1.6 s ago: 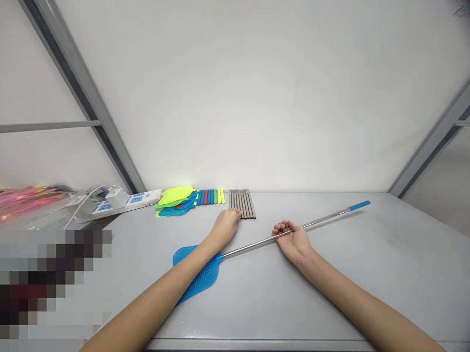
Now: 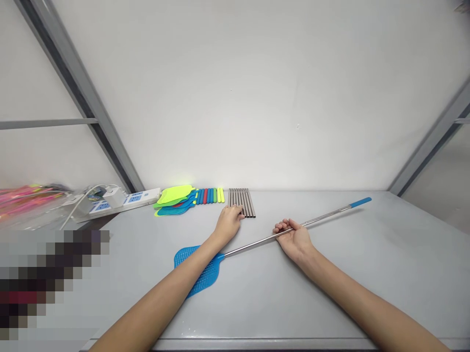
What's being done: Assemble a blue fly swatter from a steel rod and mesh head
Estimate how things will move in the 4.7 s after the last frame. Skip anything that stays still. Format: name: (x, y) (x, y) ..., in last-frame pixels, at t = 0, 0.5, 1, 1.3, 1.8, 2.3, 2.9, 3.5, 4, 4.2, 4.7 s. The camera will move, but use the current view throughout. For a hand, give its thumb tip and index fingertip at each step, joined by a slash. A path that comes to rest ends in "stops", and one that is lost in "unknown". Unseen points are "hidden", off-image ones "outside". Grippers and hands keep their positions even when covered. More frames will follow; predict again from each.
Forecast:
left hand: (241, 215)/(246, 212) (245, 217)/(247, 213) (255, 216)/(253, 218) (251, 215)/(254, 218) (253, 215)/(253, 217) (256, 232)/(253, 237) (241, 239)/(245, 245) (239, 239)/(239, 246) (240, 242)/(242, 247) (241, 242)/(242, 247) (247, 239)/(246, 245)
right hand: (288, 221)/(289, 222) (288, 221)/(289, 222) (288, 221)/(289, 222) (288, 222)/(289, 222) (288, 222)/(290, 222) (296, 220)/(298, 217) (313, 214)/(318, 223) (308, 217)/(315, 228) (304, 221)/(310, 232) stops

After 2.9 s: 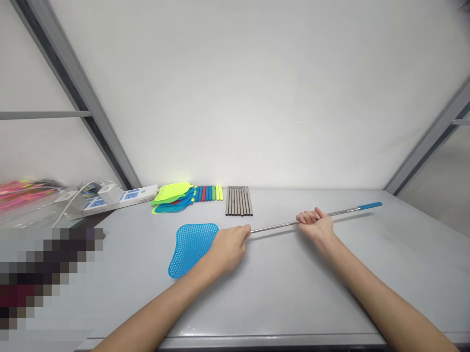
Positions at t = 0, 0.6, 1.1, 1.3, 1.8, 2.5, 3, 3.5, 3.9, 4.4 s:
blue fly swatter with steel rod: (281, 226) (278, 229) (277, 232) (278, 231) (276, 231) (274, 229) (271, 227) (273, 231) (281, 233) (282, 233)
left hand: (242, 236)/(245, 242) (240, 236)/(240, 243) (241, 238)/(243, 243) (242, 238)/(243, 244) (248, 236)/(247, 242) (258, 232)/(245, 239) (251, 231)/(246, 233) (252, 235)/(253, 234) (254, 239)/(257, 236) (252, 245)/(260, 240)
right hand: (313, 211)/(318, 220) (309, 214)/(315, 225) (305, 218)/(311, 229) (304, 218)/(310, 229) (301, 218)/(308, 228) (283, 217)/(283, 217) (273, 221)/(272, 243) (271, 225)/(266, 249) (269, 227)/(266, 252) (269, 227)/(270, 254)

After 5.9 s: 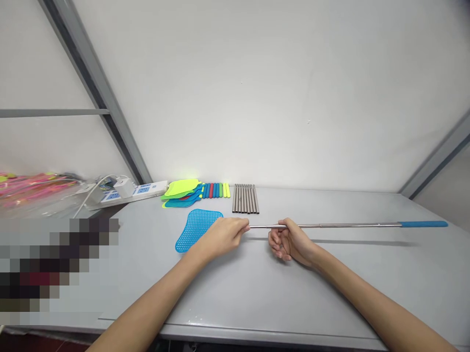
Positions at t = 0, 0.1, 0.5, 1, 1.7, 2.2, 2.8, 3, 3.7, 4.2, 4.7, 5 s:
blue fly swatter with steel rod: (303, 226) (300, 226) (297, 227) (301, 229) (303, 230) (305, 230) (304, 227) (306, 226) (312, 223) (318, 221) (319, 227) (318, 232)
left hand: (247, 228)/(241, 237) (247, 229)/(241, 238) (249, 231)/(244, 240) (249, 235)/(248, 241) (253, 237)/(253, 242) (256, 237)/(255, 243) (260, 229)/(255, 236) (260, 227)/(257, 230) (252, 225)/(250, 228) (229, 201)/(224, 187) (222, 202)/(214, 197) (223, 204)/(214, 204)
right hand: (278, 223)/(280, 240) (278, 224)/(278, 242) (276, 225)/(277, 244) (274, 227)/(274, 246) (273, 227)/(272, 249) (272, 228)/(274, 249) (273, 221)/(282, 238) (274, 219)/(282, 234) (284, 209)/(288, 228) (289, 208)/(294, 220) (282, 217)/(285, 233) (277, 222)/(281, 241)

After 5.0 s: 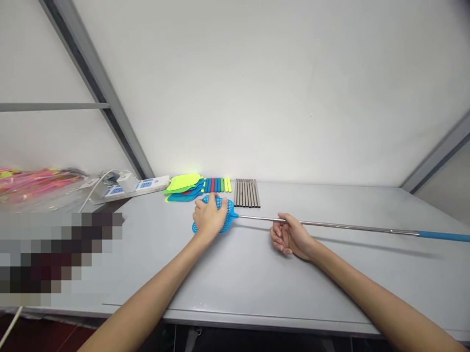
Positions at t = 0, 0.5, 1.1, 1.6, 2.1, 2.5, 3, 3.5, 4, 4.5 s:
blue fly swatter with steel rod: (317, 224) (315, 223) (316, 222) (318, 224) (319, 224) (321, 224) (324, 224) (333, 218) (332, 212) (332, 213)
left hand: (224, 197)/(216, 197) (225, 201)/(218, 202) (226, 201)/(220, 203) (228, 201)/(222, 199) (230, 201)/(224, 200) (233, 202)/(226, 200) (233, 202)/(228, 201) (244, 204)/(232, 197) (250, 209)/(235, 196) (250, 212)/(236, 195)
right hand: (277, 214)/(281, 233) (278, 213)/(281, 233) (278, 213)/(280, 234) (277, 214)/(278, 234) (278, 215)/(279, 235) (277, 215)/(278, 236) (276, 214)/(276, 237) (279, 210)/(278, 231) (282, 206)/(282, 222) (283, 206)/(283, 220)

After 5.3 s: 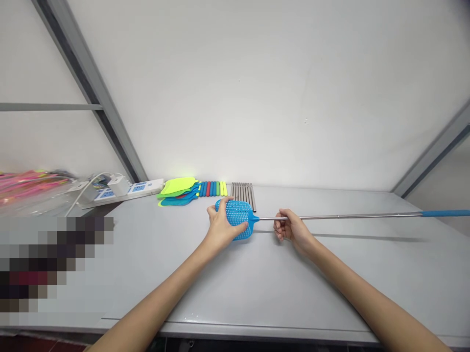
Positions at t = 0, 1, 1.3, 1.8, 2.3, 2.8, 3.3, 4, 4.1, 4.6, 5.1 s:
left hand: (247, 224)/(233, 199) (248, 230)/(236, 201) (248, 230)/(236, 201) (249, 235)/(236, 202) (249, 235)/(236, 201) (250, 240)/(235, 199) (249, 225)/(233, 202) (246, 219)/(231, 202) (246, 219)/(231, 202) (246, 221)/(233, 202) (246, 222)/(233, 199)

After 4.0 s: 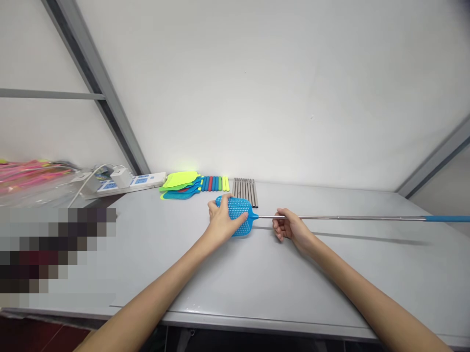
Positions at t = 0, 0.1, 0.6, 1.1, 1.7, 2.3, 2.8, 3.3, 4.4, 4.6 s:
blue fly swatter with steel rod: (328, 218) (328, 217) (328, 218) (325, 218) (328, 219) (327, 220) (321, 214) (317, 215) (315, 220) (317, 220)
left hand: (248, 214)/(233, 197) (247, 214)/(233, 197) (247, 216)/(235, 197) (247, 218)/(235, 194) (246, 212)/(234, 193) (243, 205)/(232, 193) (234, 196)/(226, 193) (237, 202)/(230, 200) (234, 205)/(228, 208) (234, 205)/(229, 209)
right hand: (278, 210)/(278, 221) (278, 210)/(277, 221) (278, 210)/(278, 220) (279, 210)/(279, 221) (279, 209)/(279, 221) (277, 210)/(277, 226) (297, 200)/(296, 215) (292, 208)/(294, 219) (286, 212)/(294, 229) (286, 212)/(294, 229)

